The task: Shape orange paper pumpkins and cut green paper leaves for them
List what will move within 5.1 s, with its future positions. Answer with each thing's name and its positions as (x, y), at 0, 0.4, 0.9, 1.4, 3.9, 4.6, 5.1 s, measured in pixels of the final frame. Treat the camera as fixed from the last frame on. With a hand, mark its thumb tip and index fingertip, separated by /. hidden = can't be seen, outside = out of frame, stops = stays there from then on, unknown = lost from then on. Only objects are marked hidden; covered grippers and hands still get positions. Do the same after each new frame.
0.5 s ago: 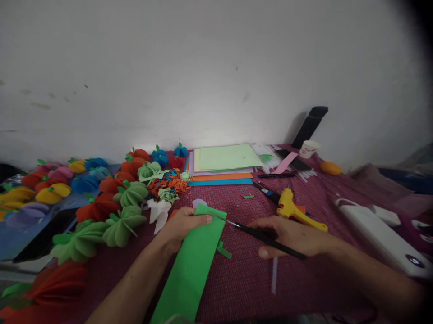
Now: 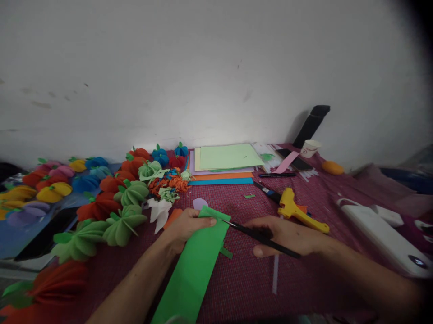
long green paper strip: (194, 267) (194, 267) (195, 266) (195, 268) (211, 168) (216, 171) (216, 171)
black-handled scissors: (257, 236) (256, 235) (254, 235) (253, 235) (256, 196) (254, 200) (252, 200)
right hand: (256, 256)/(243, 241) (255, 254)/(243, 244) (254, 254)/(242, 241) (254, 256)/(241, 242) (254, 214)/(249, 202) (253, 219)/(246, 204) (251, 219)/(245, 205)

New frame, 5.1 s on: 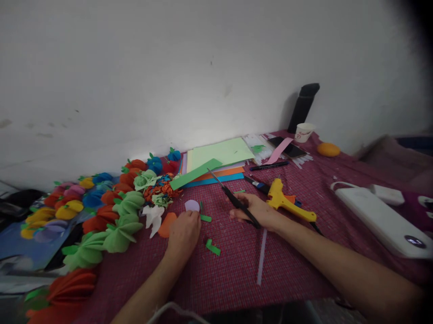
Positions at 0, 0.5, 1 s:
black-handled scissors: (232, 198) (242, 185) (241, 188)
small green paper piece: (201, 209) (226, 205) (237, 208)
left hand: (199, 217)/(199, 221) (214, 215)/(215, 214) (229, 212)/(232, 212)
right hand: (230, 217)/(227, 204) (233, 206)/(231, 187) (233, 208)/(232, 188)

